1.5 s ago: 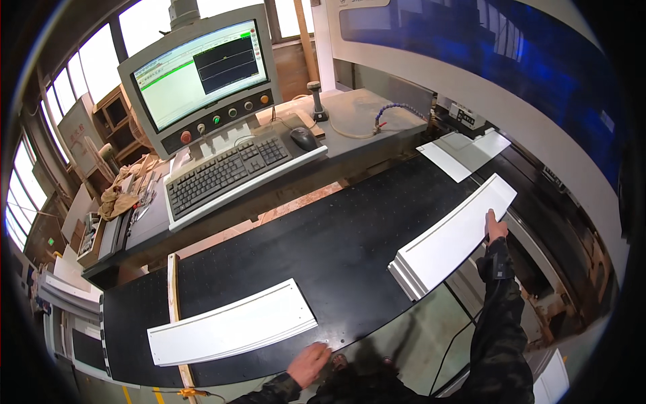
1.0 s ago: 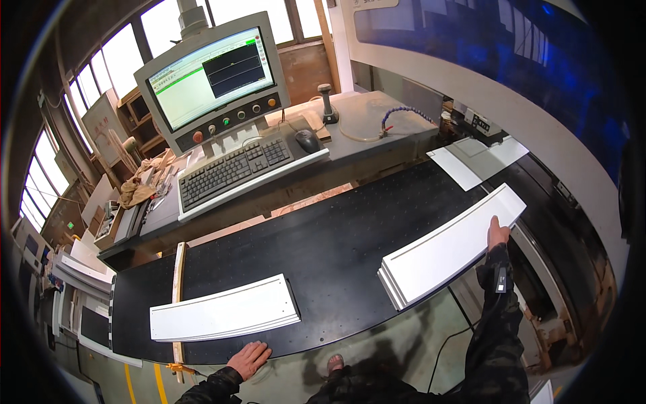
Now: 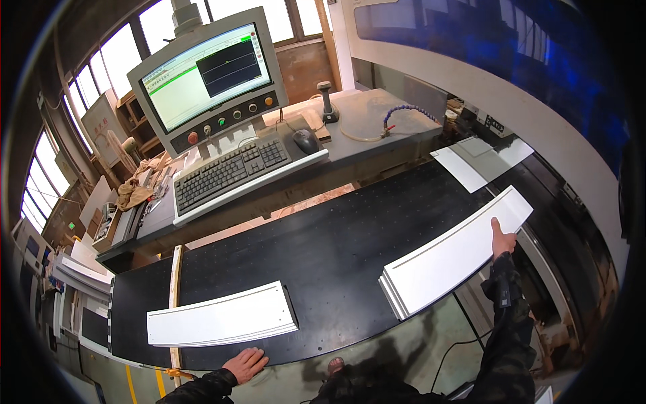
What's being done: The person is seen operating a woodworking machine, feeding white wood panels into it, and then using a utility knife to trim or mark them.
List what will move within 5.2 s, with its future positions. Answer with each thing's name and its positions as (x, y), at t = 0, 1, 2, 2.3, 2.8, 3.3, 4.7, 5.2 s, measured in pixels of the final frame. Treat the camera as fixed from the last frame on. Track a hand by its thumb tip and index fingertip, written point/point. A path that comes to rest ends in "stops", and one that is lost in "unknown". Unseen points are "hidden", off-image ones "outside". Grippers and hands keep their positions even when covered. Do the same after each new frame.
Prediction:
right hand: (494, 220)/(511, 236) (496, 220)/(511, 232) (496, 220)/(509, 233) (497, 221)/(504, 226) (498, 219)/(505, 223) (500, 224)/(505, 227) (493, 224)/(503, 232) (493, 224)/(504, 233)

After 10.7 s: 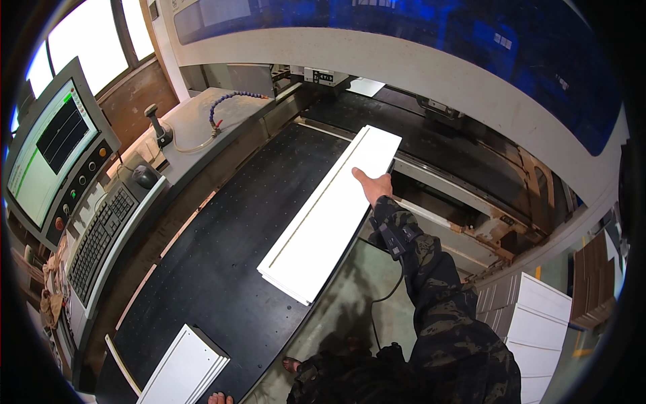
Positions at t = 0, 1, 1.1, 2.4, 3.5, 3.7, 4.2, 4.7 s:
left hand: outside/(231, 396) outside/(231, 396) outside/(231, 396) (229, 397)/(227, 393) (186, 348)/(177, 337) (196, 346)/(183, 330) (191, 343)/(177, 339) (189, 343)/(177, 341)

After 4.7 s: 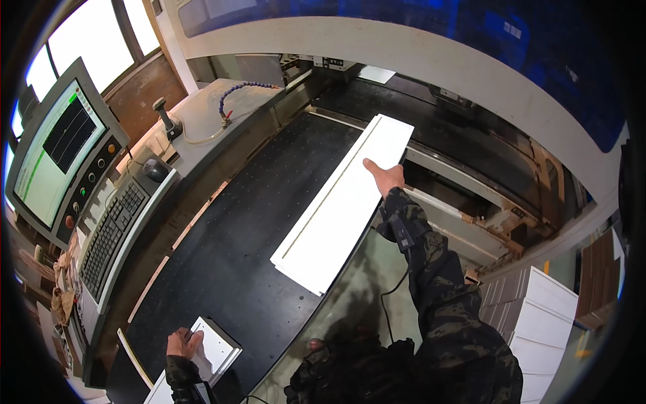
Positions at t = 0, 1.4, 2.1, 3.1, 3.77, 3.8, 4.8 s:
white grooved panel with drilled holes: hidden (345, 85) (345, 85) (251, 155) (191, 327) (192, 331) (178, 372)
white grooved panel: (345, 200) (345, 200) (345, 200) (345, 200) (345, 200) (345, 200) (303, 141)
left hand: (200, 334)/(189, 333) (222, 348)/(191, 318) (212, 268)/(196, 244) (242, 191)/(216, 172) outside/(156, 385) outside/(158, 390) (279, 235)/(270, 217)
right hand: (369, 164)/(382, 169) (365, 160)/(375, 159) (372, 161)/(377, 158) (379, 165)/(386, 164) (382, 164)/(385, 167) (382, 163)/(384, 167) (335, 115)/(336, 119)

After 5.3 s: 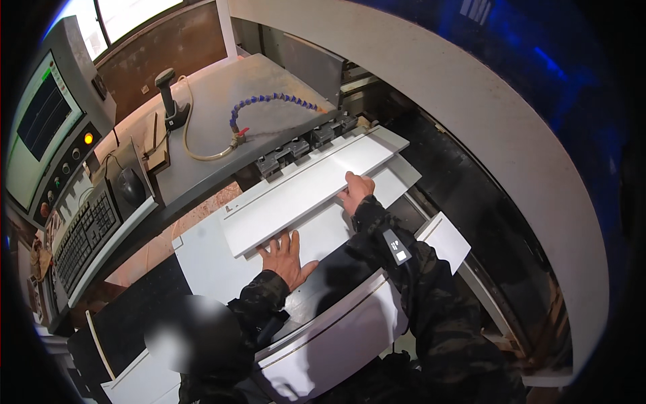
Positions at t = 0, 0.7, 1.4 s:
right hand: (339, 176)/(347, 178) (313, 185)/(318, 195) (320, 181)/(325, 190)

